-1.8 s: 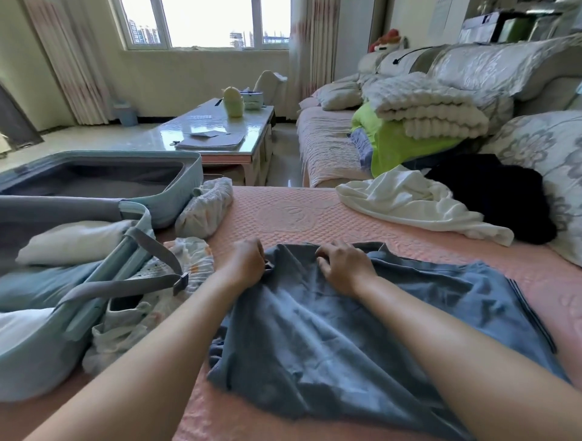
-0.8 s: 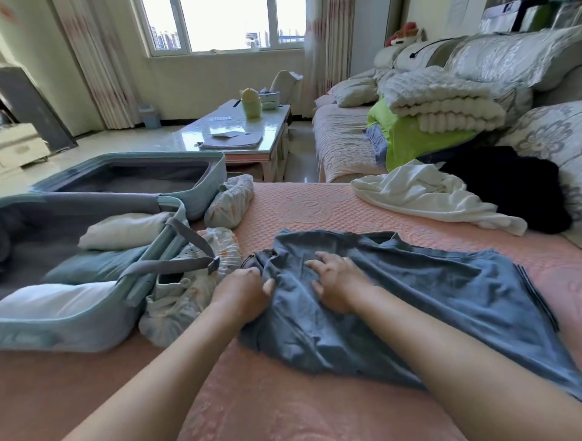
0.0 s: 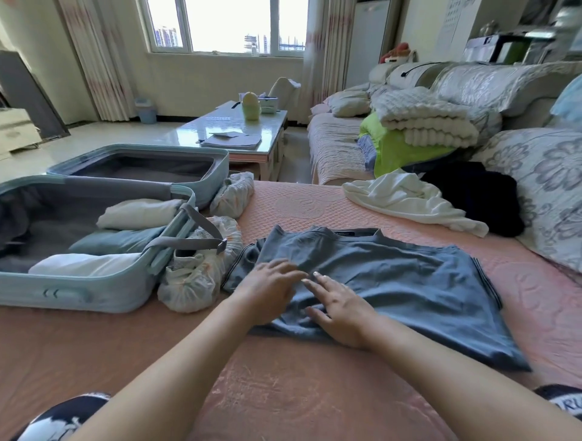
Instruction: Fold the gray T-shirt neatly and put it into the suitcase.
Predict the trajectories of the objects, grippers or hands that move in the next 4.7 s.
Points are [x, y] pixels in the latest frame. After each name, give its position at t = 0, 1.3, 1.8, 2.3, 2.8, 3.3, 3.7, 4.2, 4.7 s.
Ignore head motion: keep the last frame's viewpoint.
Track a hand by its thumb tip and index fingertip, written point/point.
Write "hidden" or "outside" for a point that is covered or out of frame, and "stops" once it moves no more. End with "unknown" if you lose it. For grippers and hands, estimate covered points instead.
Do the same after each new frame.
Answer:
gray T-shirt: [373, 282] [355, 288] [340, 285] [332, 284] [329, 289] [327, 291] [316, 291] [324, 280] [313, 283]
left hand: [294, 289]/[308, 269] [533, 391]/[517, 332] [443, 297]/[441, 296] [318, 306]/[308, 311] [318, 287]/[319, 286] [334, 251]/[327, 245] [316, 249]/[317, 233] [338, 333]/[341, 310] [291, 284]/[291, 283]
right hand: [305, 307]/[303, 276] [491, 282]/[502, 290] [474, 252]/[468, 256] [370, 246]/[361, 241] [355, 285]/[353, 259] [355, 266]/[358, 241] [351, 262]/[354, 240] [361, 309]/[349, 269] [332, 301]/[328, 273]

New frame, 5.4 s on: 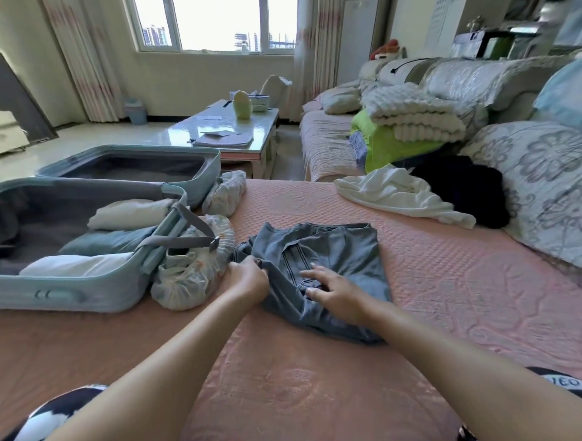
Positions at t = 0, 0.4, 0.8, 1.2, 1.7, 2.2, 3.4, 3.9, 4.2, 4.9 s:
gray T-shirt: [318, 275] [346, 280] [344, 281] [350, 285] [356, 276] [348, 281] [343, 293] [339, 293] [345, 291] [344, 283]
left hand: [263, 267]/[257, 268] [369, 303]/[379, 284] [307, 280]/[322, 256] [333, 225]/[348, 206] [358, 315]/[345, 286] [299, 346]/[301, 347] [316, 235]/[316, 232] [303, 222]/[307, 222] [346, 247]/[349, 237] [372, 332]/[378, 293]
right hand: [304, 290]/[299, 271] [362, 246]/[354, 240] [340, 279]/[326, 254] [348, 238]/[353, 245] [364, 293]/[353, 287] [370, 314]/[353, 325] [339, 221]/[338, 220] [351, 236]/[361, 246] [350, 238]/[359, 239] [369, 247]/[374, 253]

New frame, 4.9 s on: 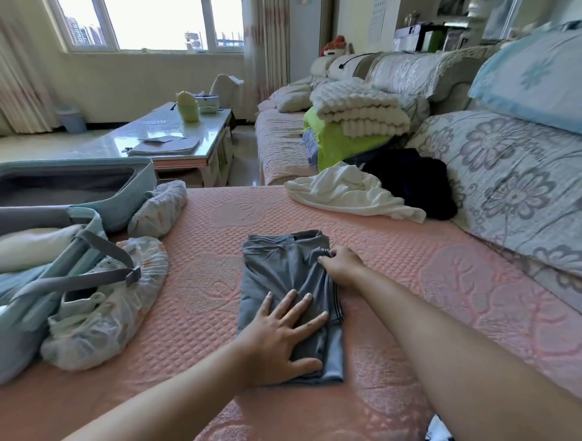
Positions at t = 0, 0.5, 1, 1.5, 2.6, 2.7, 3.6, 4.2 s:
gray T-shirt: [291, 303] [293, 307] [288, 303] [286, 303] [292, 295] [294, 293] [286, 290] [298, 299]
left hand: [321, 361]/[327, 312] [287, 260]/[297, 262] [295, 296]/[291, 263] [283, 359]/[284, 306] [250, 287]/[254, 264] [277, 288]/[292, 278] [261, 322]/[262, 312] [285, 282]/[297, 258]
right hand: [317, 257]/[323, 263] [291, 256]/[317, 248] [292, 291]/[293, 267] [291, 332]/[283, 297] [310, 272]/[318, 272] [320, 277]/[323, 270] [314, 310]/[306, 299] [311, 284]/[305, 260]

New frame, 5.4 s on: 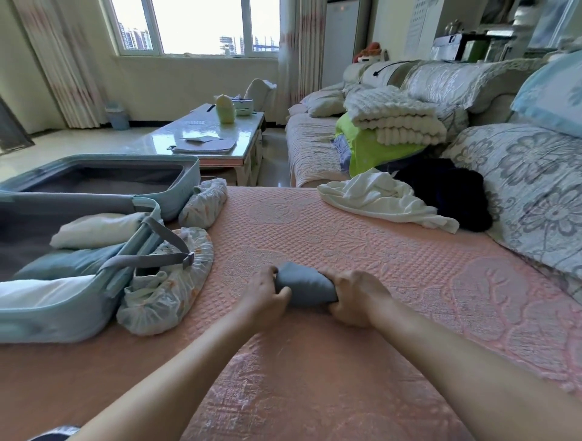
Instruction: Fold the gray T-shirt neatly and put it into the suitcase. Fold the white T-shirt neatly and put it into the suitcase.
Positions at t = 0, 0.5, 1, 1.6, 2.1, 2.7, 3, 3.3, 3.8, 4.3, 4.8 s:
gray T-shirt: [306, 286] [311, 307] [310, 276] [294, 295] [59, 209] outside outside outside outside outside hidden
left hand: [287, 287]/[277, 270] [302, 292]/[293, 292] [286, 283]/[290, 266] [280, 306]/[287, 286] [70, 225]/[87, 206] outside outside outside outside [176, 194]/[181, 189] [381, 203]/[383, 199]
right hand: [327, 302]/[315, 267] [313, 311]/[318, 270] [325, 286]/[318, 268] [311, 302]/[297, 280] [129, 212]/[114, 194] outside outside outside/[2, 264] outside [195, 205]/[192, 204] [403, 214]/[399, 209]

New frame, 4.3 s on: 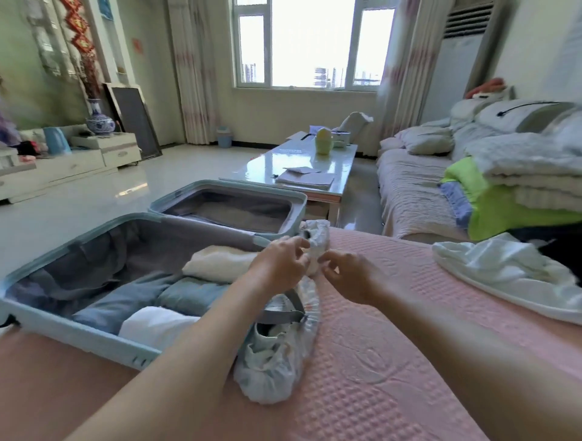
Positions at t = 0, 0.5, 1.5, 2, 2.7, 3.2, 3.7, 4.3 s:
white T-shirt: [509, 271] [509, 271] [515, 297] [497, 395] [481, 395] [474, 409] [466, 398] [452, 378]
left hand: [309, 254]/[311, 246] [546, 300]/[546, 293] [522, 341]/[519, 339] [518, 414]/[513, 406] [400, 302]/[413, 292] [408, 345]/[425, 318] [439, 293]/[456, 276] [430, 371]/[444, 367]
right hand: [321, 266]/[316, 261] [578, 319]/[567, 308] [574, 354]/[560, 353] [535, 424]/outside outside outside/[567, 429] [519, 344]/[522, 359] [510, 422]/[514, 382]

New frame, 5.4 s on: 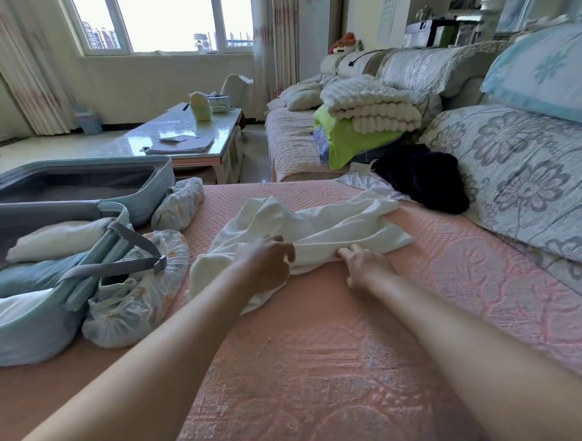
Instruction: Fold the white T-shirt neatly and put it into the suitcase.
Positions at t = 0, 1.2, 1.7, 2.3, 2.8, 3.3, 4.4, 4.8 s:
white T-shirt: [291, 238] [279, 250] [283, 250] [270, 287] [264, 289] [275, 316] [267, 325] [297, 305]
left hand: [283, 260]/[293, 255] [310, 275]/[323, 267] [333, 259]/[334, 257] [297, 301]/[283, 294] [264, 317]/[276, 323] [262, 270]/[256, 229] [250, 263]/[234, 236] [298, 214]/[300, 197]
right hand: [351, 274]/[340, 255] [339, 263]/[340, 260] [341, 244]/[342, 254] [353, 283]/[336, 276] [322, 281]/[317, 279] [297, 254]/[298, 258] [261, 257]/[263, 231] [333, 216]/[323, 209]

